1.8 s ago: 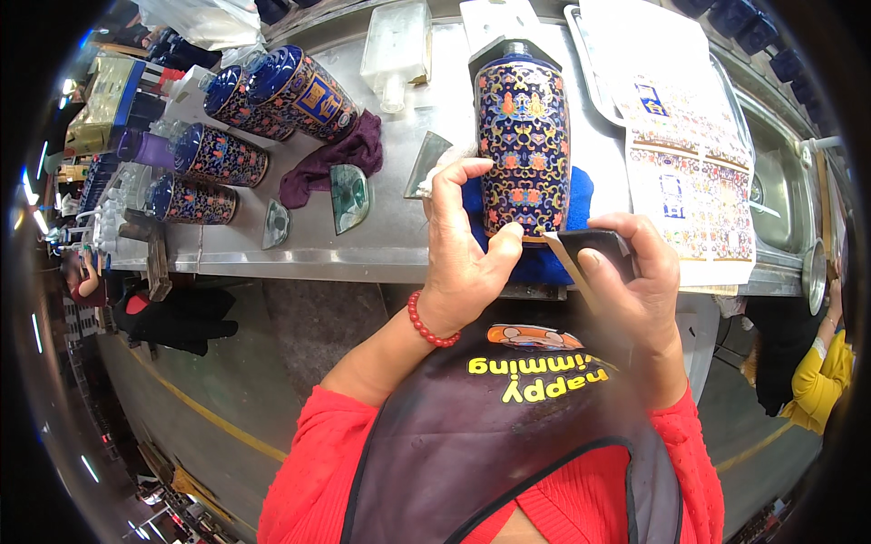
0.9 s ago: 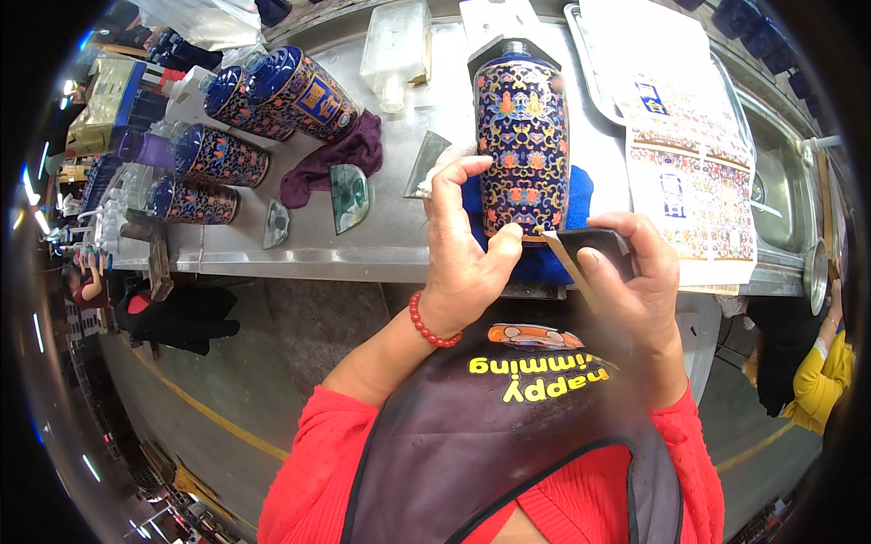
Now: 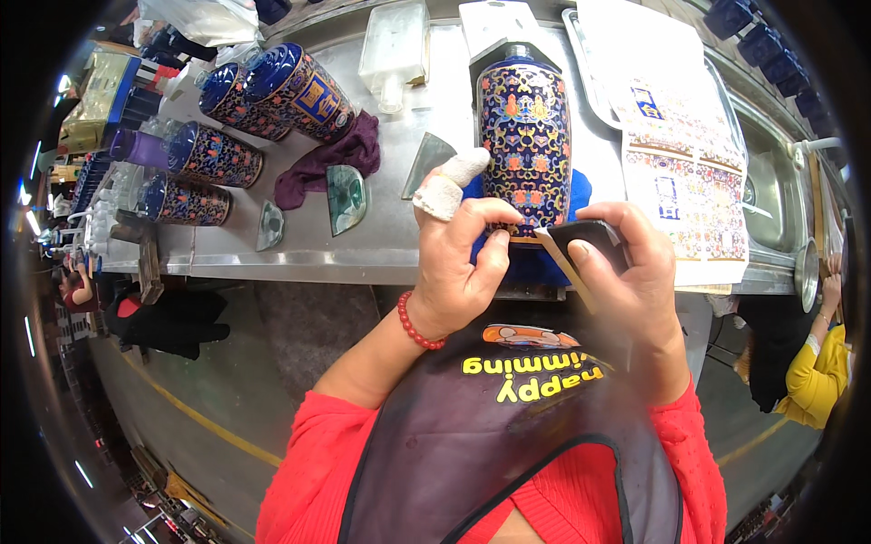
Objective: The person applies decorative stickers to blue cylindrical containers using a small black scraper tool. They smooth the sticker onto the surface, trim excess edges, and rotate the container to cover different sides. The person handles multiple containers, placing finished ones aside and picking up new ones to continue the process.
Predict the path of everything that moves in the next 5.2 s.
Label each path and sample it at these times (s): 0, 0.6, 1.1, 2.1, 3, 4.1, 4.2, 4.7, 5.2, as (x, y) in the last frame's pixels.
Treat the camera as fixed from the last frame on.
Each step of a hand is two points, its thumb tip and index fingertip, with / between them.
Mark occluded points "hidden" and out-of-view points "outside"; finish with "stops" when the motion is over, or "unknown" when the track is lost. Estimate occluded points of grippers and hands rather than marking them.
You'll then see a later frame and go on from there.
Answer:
black scraper with thin trimming blade: (582, 248) (575, 248) (561, 250) (560, 249) (583, 250) (592, 252) stops
left hand: (498, 234)/(510, 214) (489, 239)/(510, 230) (495, 238)/(500, 223) (498, 227)/(488, 216) (500, 238)/(493, 221) (515, 296)/(507, 233) (522, 296)/(516, 236) (513, 286)/(507, 233) (513, 287)/(514, 243)
right hand: (574, 243)/(579, 215) (568, 245)/(574, 218) (556, 249)/(563, 220) (558, 250)/(564, 219) (577, 249)/(581, 219) (587, 251)/(593, 220) (588, 252)/(592, 222) (585, 248)/(594, 219) (589, 244)/(593, 216)

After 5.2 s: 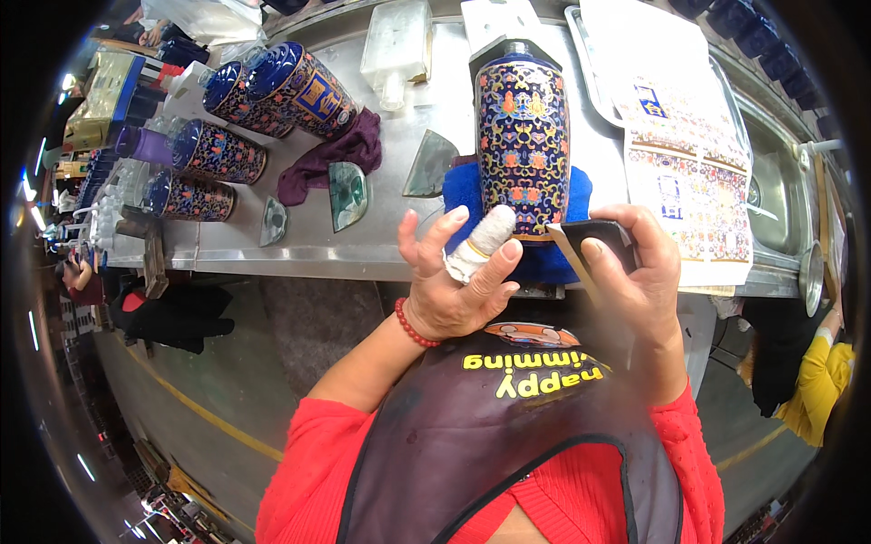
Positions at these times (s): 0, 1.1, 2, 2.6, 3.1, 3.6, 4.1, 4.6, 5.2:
black scraper with thin trimming blade: (592, 245) (600, 239) (616, 234) (549, 248) (598, 234) (595, 232) (590, 230) (605, 226) (612, 226)
left hand: (512, 285)/(512, 240) (503, 264)/(516, 234) (509, 237)/(502, 168) (525, 254)/(491, 156) (516, 243)/(506, 173) (490, 266)/(520, 243) (483, 271)/(513, 250) (486, 275)/(516, 255) (474, 270)/(506, 252)
right hand: (588, 242)/(593, 214) (593, 233)/(601, 211) (604, 233)/(617, 206) (562, 279)/(554, 265) (589, 242)/(600, 223) (589, 228)/(597, 221) (581, 225)/(592, 217) (599, 225)/(609, 214) (605, 225)/(613, 214)

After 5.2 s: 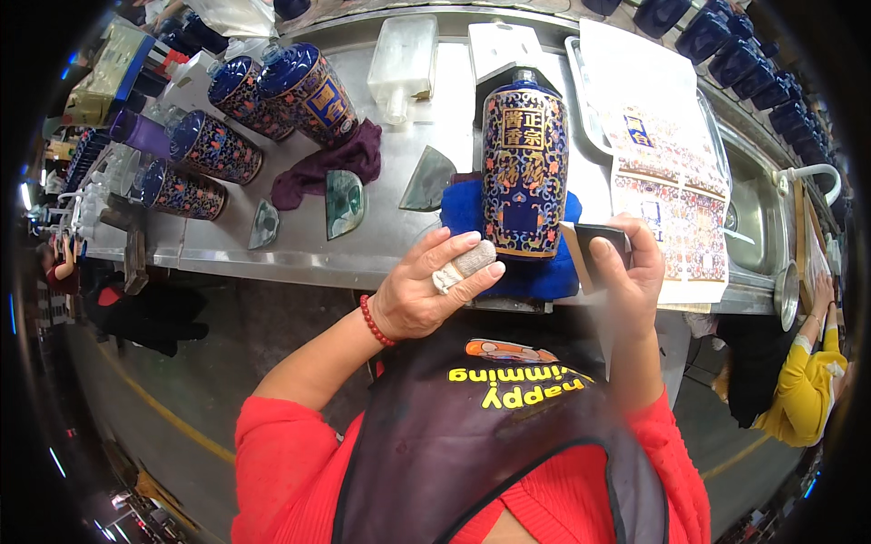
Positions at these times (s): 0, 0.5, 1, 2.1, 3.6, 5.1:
black scraper with thin trimming blade: (599, 246) (562, 231) (550, 238) (590, 157) (543, 218) (595, 135)
left hand: (467, 284)/(499, 267) (502, 276)/(513, 236) (509, 264)/(485, 187) (516, 264)/(474, 167) (524, 266)/(473, 165) (527, 275)/(491, 170)
right hand: (592, 245)/(600, 235) (575, 253)/(581, 237) (545, 214)/(539, 194) (574, 201)/(574, 172) (564, 247)/(557, 231) (586, 141)/(596, 135)

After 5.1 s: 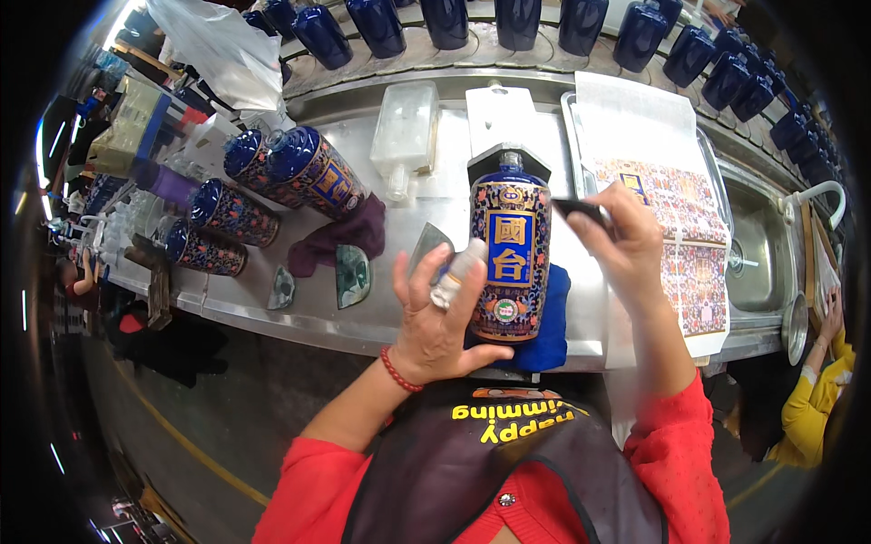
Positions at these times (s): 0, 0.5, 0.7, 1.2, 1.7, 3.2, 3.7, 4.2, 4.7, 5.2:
blue bottle with ornate decal: (509, 253) (508, 250) (506, 253) (502, 271) (496, 268) (253, 486) (319, 510) (377, 514) (384, 509) (385, 510)
black scraper with thin trimming blade: (580, 214) (597, 283) (584, 310) (518, 279) (579, 313) hidden hidden hidden hidden hidden
left hand: (515, 349)/(479, 255) (469, 147)/(494, 164) (508, 145)/(520, 164) (516, 169)/(511, 182) (503, 174)/(501, 175) (241, 489)/(236, 492) (317, 512)/(317, 517) (378, 515)/(382, 521) (383, 513)/(391, 521) (373, 530)/(370, 535)
right hand: (571, 221)/(581, 212) (599, 279)/(592, 270) (591, 303)/(584, 294) (535, 308)/(531, 290) (573, 321)/(581, 306) (361, 309)/(323, 298) (374, 267)/(336, 237) (383, 239)/(342, 217) (385, 242)/(345, 225) (381, 235)/(343, 209)

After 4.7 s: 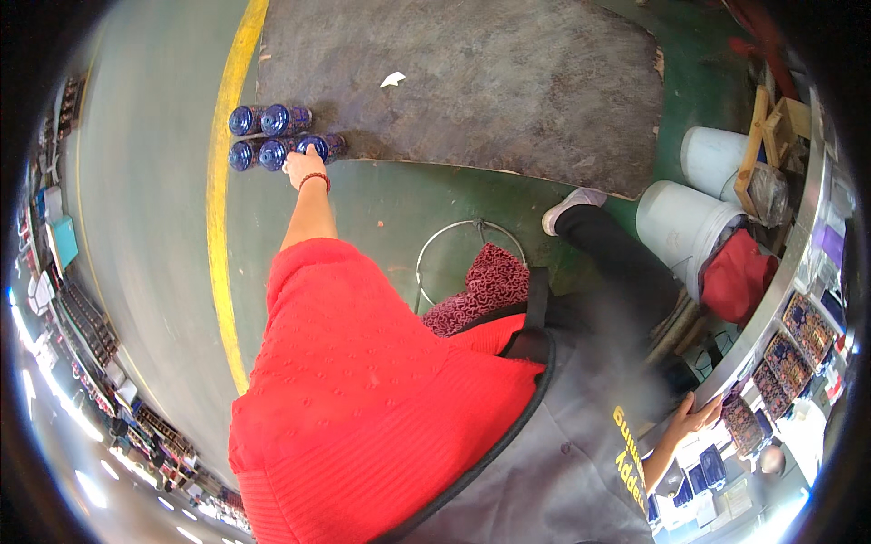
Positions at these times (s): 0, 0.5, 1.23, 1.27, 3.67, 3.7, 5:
plain glossy blue bottle: hidden hidden hidden hidden (682, 504) (680, 509) (629, 490)
left hand: (312, 144)/(297, 155) (273, 123)/(259, 115) (272, 106)/(262, 111) (272, 106)/(262, 111) (679, 459)/(697, 459) (678, 470)/(698, 471) (661, 498)/(634, 511)
right hand: (695, 393)/(721, 393) (700, 391)/(727, 392) (703, 398)/(728, 398) (703, 398)/(728, 398) (689, 520)/(688, 522) (686, 528)/(683, 530) (643, 499)/(648, 486)

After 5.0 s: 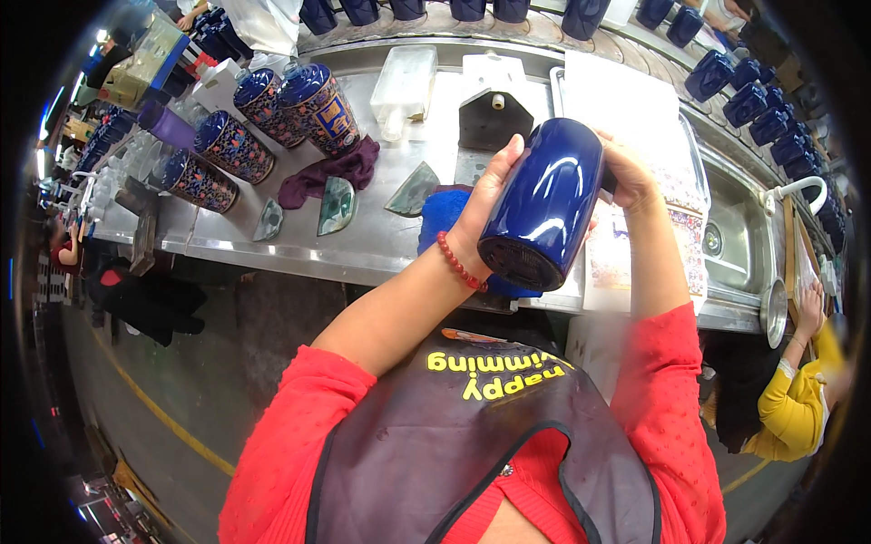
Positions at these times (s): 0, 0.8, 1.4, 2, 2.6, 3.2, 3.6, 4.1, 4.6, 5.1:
black scraper with thin trimming blade: (608, 180) (735, 215) (786, 238) hidden hidden hidden hidden hidden (565, 165) hidden
plain glossy blue bottle: (547, 201) (580, 218) (750, 193) (722, 226) (719, 235) (711, 220) (724, 225) (757, 177) (500, 196) (490, 180)
left hand: (511, 132)/(579, 167) (579, 211)/(573, 165) (431, 215)/(445, 183) (427, 245)/(430, 215) (433, 251)/(437, 221) (438, 257)/(438, 229) (456, 260)/(456, 231) (559, 234)/(565, 169) (523, 184)/(486, 129) (492, 154)/(486, 138)
right hand: (581, 127)/(561, 127) (630, 134)/(620, 141) (793, 204)/(788, 213) (721, 230)/(727, 231) (741, 243)/(739, 252) (718, 216)/(724, 219) (739, 218)/(743, 222) (798, 158)/(804, 177) (530, 104)/(518, 98) (550, 131)/(537, 112)

